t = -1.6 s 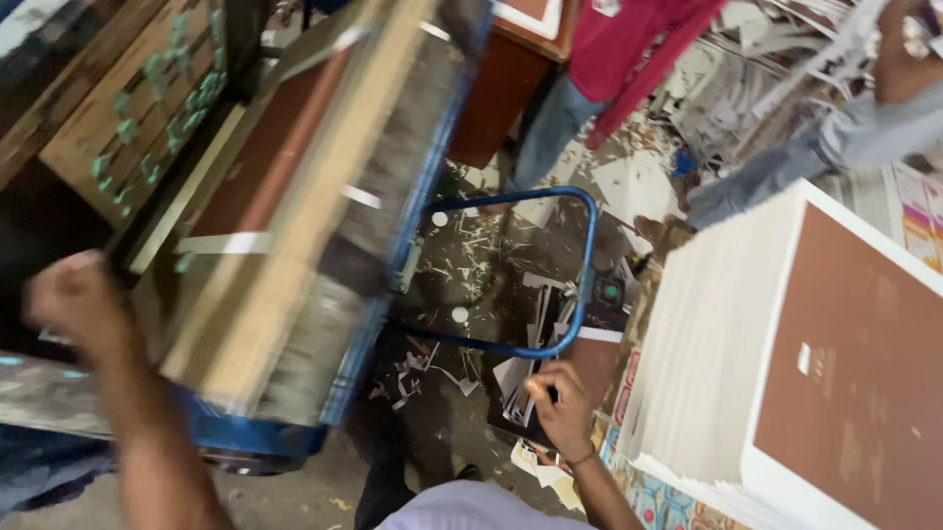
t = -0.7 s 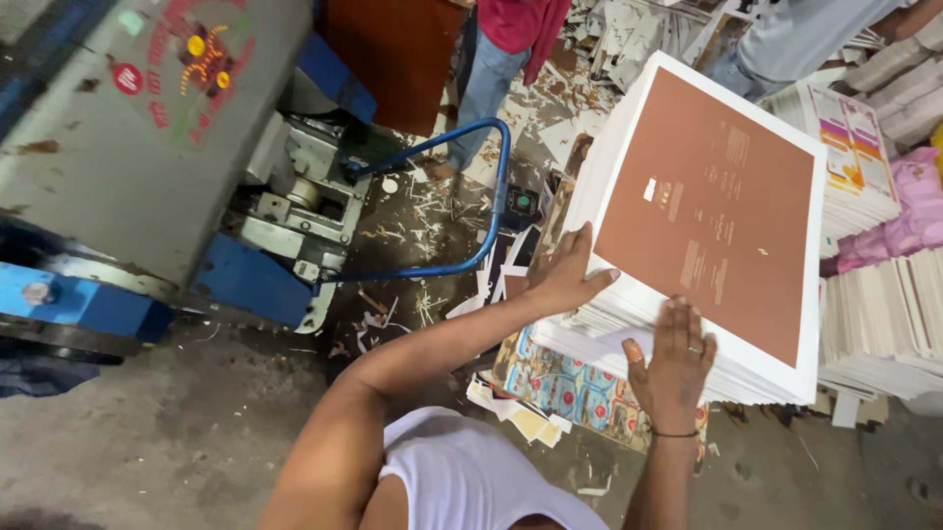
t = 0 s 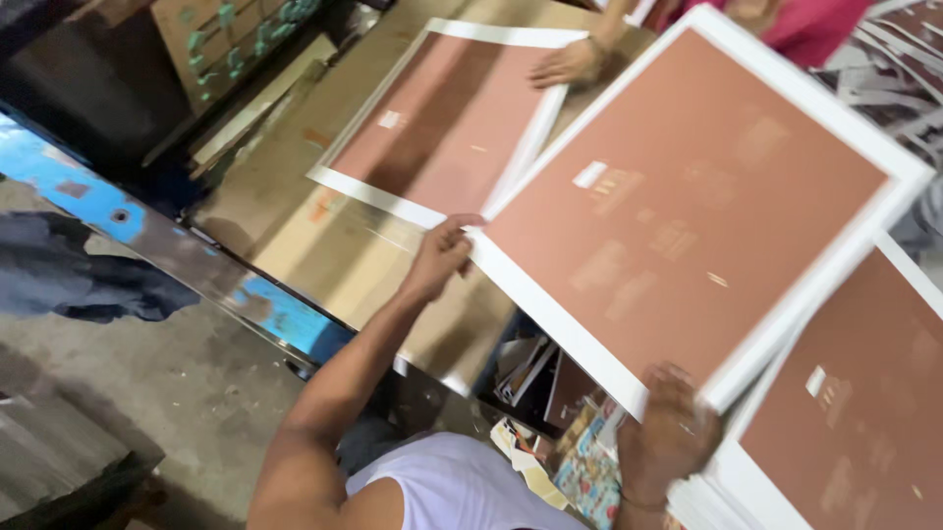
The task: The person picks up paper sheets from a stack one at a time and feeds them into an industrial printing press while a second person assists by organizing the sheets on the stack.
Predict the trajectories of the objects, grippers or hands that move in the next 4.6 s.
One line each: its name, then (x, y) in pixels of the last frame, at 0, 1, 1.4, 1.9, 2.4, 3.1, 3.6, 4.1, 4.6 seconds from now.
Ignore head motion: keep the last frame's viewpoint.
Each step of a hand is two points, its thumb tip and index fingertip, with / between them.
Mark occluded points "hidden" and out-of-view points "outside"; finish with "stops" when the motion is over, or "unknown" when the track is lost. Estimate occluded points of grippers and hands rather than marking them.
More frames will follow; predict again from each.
brown printed sheet with white border: (690, 218) hidden hidden hidden (438, 161) hidden hidden hidden hidden
brown printed sheet with white border: (869, 420) (869, 420) (887, 458) (922, 498) (845, 372) (392, 112) hidden hidden hidden
brown printed sheet with white border: hidden hidden hidden hidden (861, 468) (861, 468) (861, 468) (861, 468) (883, 434)
left hand: (468, 245)/(482, 226) (121, 133)/(141, 127) (559, 337)/(583, 323) (743, 447)/(737, 382) (599, 347)/(634, 329) (252, 147)/(254, 145) unknown
right hand: (640, 401)/(652, 370) (701, 492)/(694, 474) outside (732, 529)/(794, 517) (727, 528)/(769, 507) (444, 258)/(442, 236) (505, 417)/(507, 406) outside outside

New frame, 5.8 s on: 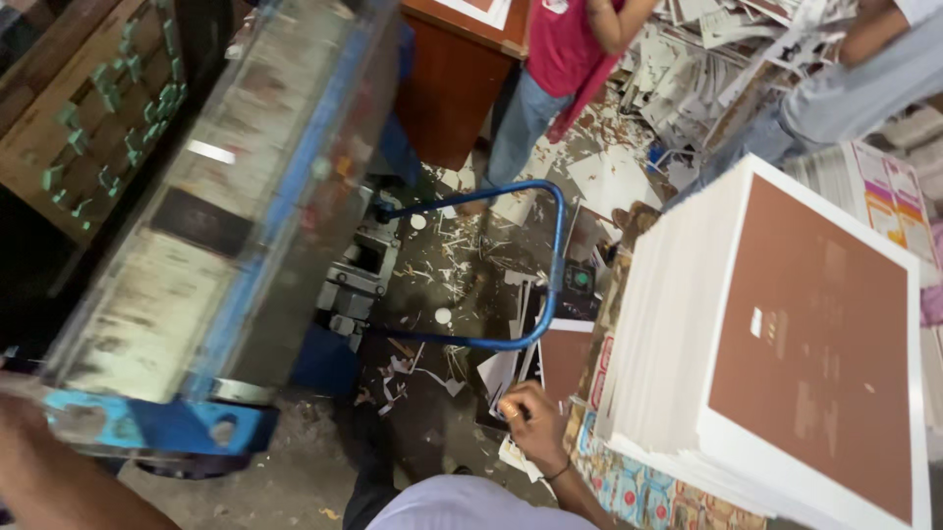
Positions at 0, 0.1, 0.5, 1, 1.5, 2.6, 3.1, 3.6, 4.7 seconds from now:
brown printed sheet with white border: (818, 339) (818, 339) (818, 339) (894, 353) (616, 227) hidden hidden hidden hidden
brown printed sheet with white border: hidden hidden hidden hidden (807, 330) (807, 330) (807, 330) (858, 366) (222, 186)
right hand: (504, 399)/(507, 396) (506, 426)/(502, 419) (869, 465)/(880, 450) (748, 454)/(794, 419) (649, 404)/(652, 385) (865, 441)/(875, 432) (867, 451)/(891, 442) (780, 467)/(824, 449) (471, 374)/(476, 372)

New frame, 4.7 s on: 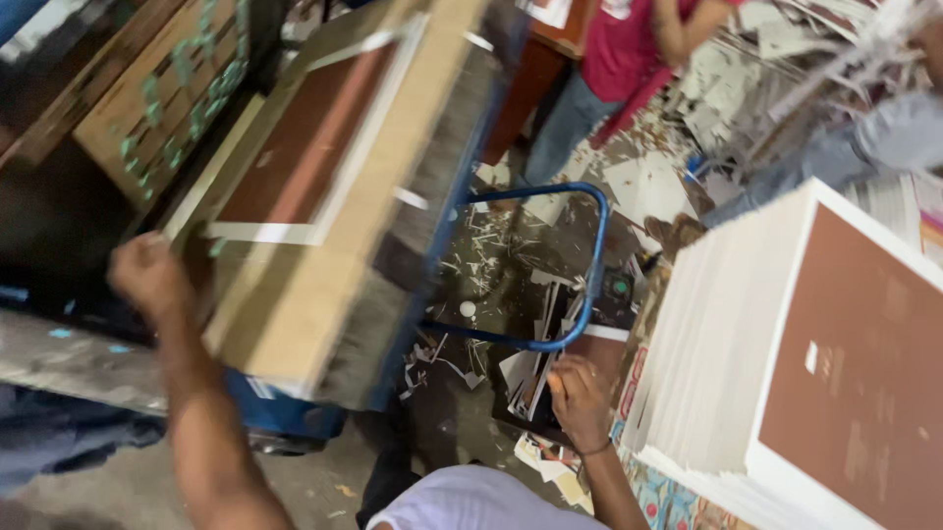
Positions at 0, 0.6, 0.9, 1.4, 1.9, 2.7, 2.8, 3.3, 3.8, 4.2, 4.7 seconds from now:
brown printed sheet with white border: (869, 375) (869, 375) (899, 389) (915, 397) (516, 173) hidden hidden hidden hidden (429, 172) hidden
brown printed sheet with white border: hidden hidden hidden (892, 376) (892, 376) (892, 376) (892, 376) (838, 331) (893, 360) (634, 180) (411, 149)
left hand: (149, 228)/(151, 223) (628, 405)/(651, 393) (802, 431)/(777, 370) (806, 443)/(831, 391) (385, 228)/(387, 215) (120, 315)/(154, 270) (255, 339)/(302, 298) (807, 443)/(781, 379) (883, 493)/(910, 424) (459, 290)/(468, 265) (276, 217)/(274, 209)
right hand: (544, 372)/(550, 371) (804, 525)/(821, 523) (869, 526)/(912, 516) outside (561, 314)/(555, 279) (548, 439)/(550, 434) (570, 468)/(569, 449) (871, 524)/(917, 518) outside (662, 415)/(665, 371) (498, 304)/(493, 280)

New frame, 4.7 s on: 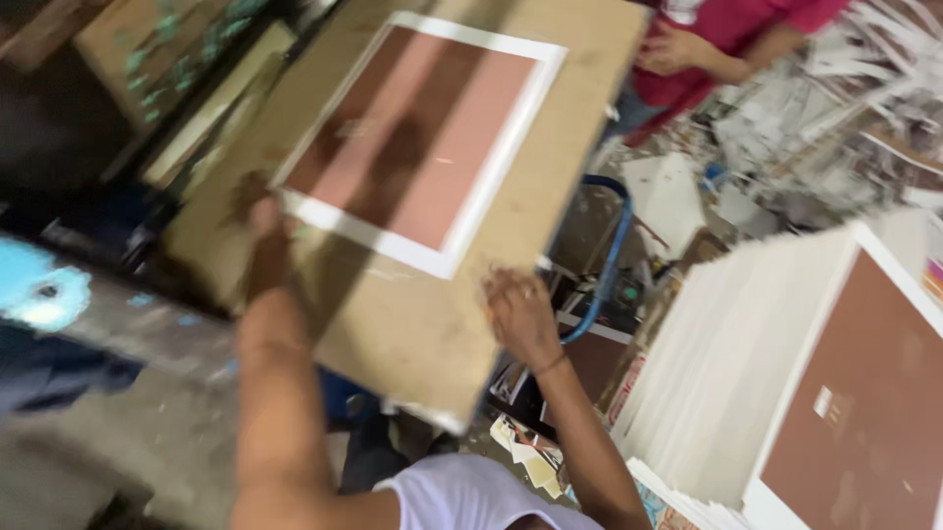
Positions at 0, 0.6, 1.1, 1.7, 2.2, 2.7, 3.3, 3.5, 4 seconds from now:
brown printed sheet with white border: (413, 140) hidden hidden (437, 262) (437, 262) hidden hidden hidden hidden
brown printed sheet with white border: (869, 412) (869, 412) (910, 424) (889, 451) (500, 171) (322, 124) hidden hidden hidden
brown printed sheet with white border: hidden hidden hidden (888, 412) (888, 412) (888, 412) (888, 412) (838, 365) (864, 380)
left hand: (267, 200)/(265, 192) (307, 332)/(320, 312) (790, 452)/(763, 383) (731, 442)/(759, 425) (367, 217)/(369, 211) (140, 212)/(147, 209) (657, 446)/(687, 419) (767, 460)/(752, 395) (835, 495)/(860, 431)
right hand: (491, 308)/(487, 283) (758, 500)/(765, 483) outside outside (543, 313)/(538, 278) (549, 382)/(553, 378) outside outside outside

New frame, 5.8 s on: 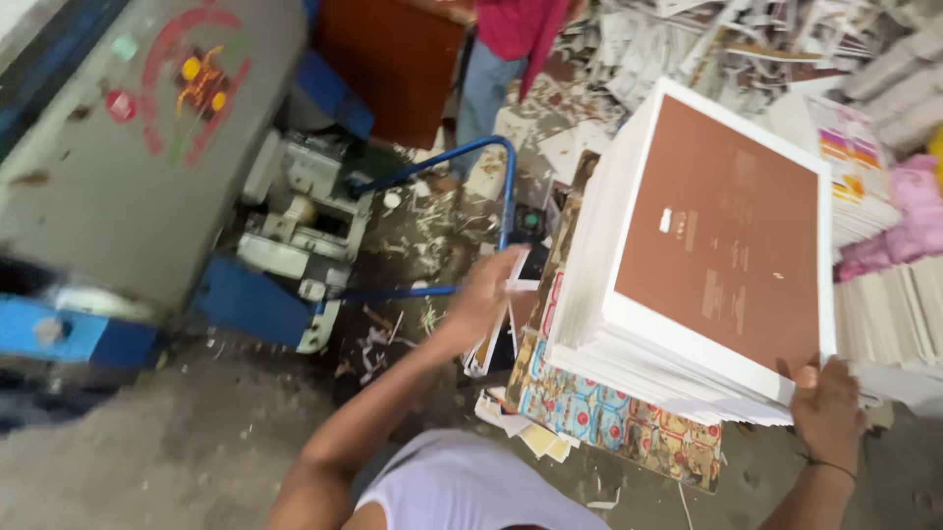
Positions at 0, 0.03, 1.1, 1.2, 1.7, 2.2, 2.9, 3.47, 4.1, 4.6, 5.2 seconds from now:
brown printed sheet with white border: (725, 240) (730, 236) (419, 114) (358, 125) (187, 118) hidden hidden (299, 128) hidden hidden hidden
brown printed sheet with white border: hidden hidden (703, 216) (703, 216) (703, 216) (703, 216) (709, 231) (540, 154) (217, 137) hidden hidden
brown printed sheet with white border: hidden hidden hidden hidden hidden hidden hidden (740, 262) (740, 262) (740, 262) (714, 232)
left hand: (515, 280)/(521, 249) (542, 284)/(543, 246) (287, 212)/(293, 193) (250, 214)/(255, 198) (31, 195)/(28, 195) (151, 226)/(157, 211) (636, 322)/(628, 268) (358, 239)/(364, 215) (59, 208)/(51, 215) (40, 268)/(52, 244) (624, 298)/(587, 250)
right hand: (804, 376)/(827, 363) (816, 376)/(845, 364) (481, 278)/(467, 241) (423, 255)/(412, 222) (348, 252)/(355, 235) (500, 392)/(500, 391) (633, 391)/(684, 348) (566, 335)/(570, 296) (355, 272)/(360, 260) (799, 375)/(801, 374) (630, 362)/(669, 323)

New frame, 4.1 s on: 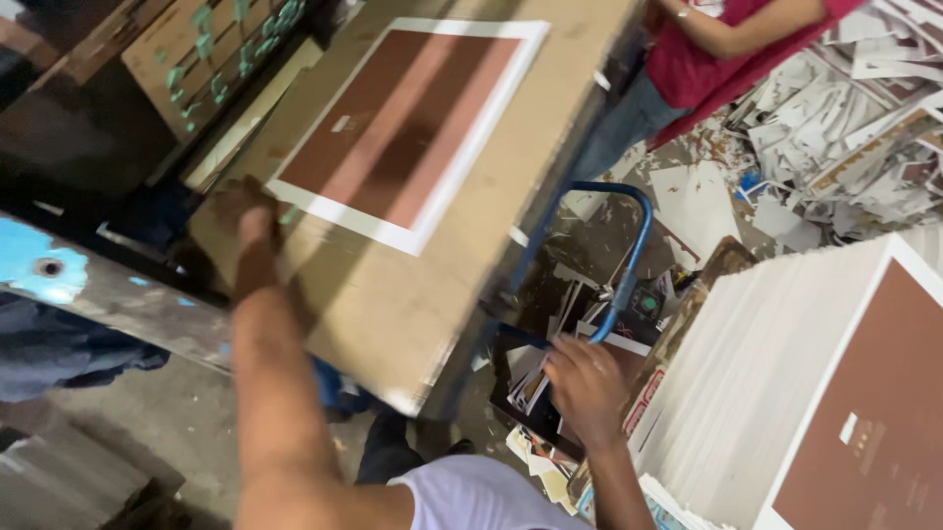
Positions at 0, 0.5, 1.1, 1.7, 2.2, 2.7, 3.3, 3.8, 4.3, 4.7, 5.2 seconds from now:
brown printed sheet with white border: (398, 130) hidden hidden (445, 202) (445, 202) hidden hidden hidden hidden hidden hidden
brown printed sheet with white border: (884, 427) (884, 427) (895, 402) (811, 310) (508, 167) hidden hidden hidden (495, 123) hidden hidden
brown printed sheet with white border: hidden hidden hidden (912, 459) (912, 459) outside outside outside (636, 234) (450, 157) hidden
brown printed sheet with white border: hidden hidden hidden hidden hidden hidden hidden hidden (881, 408) (881, 408) (884, 474)
left hand: (255, 175)/(244, 178) (313, 331)/(324, 305) (809, 479)/(771, 401) (582, 349)/(609, 332) (379, 203)/(377, 194) (303, 224)/(304, 201) (750, 508)/(785, 472) (839, 510)/(863, 453) (451, 266)/(460, 248) (316, 196)/(312, 188) (108, 259)/(120, 243)
right hand: (546, 366)/(555, 356) outside outside/(844, 517) outside/(804, 517) (553, 306)/(551, 280) outside outside outside (640, 420)/(637, 379) (527, 310)/(525, 285) (786, 529)/(772, 519)

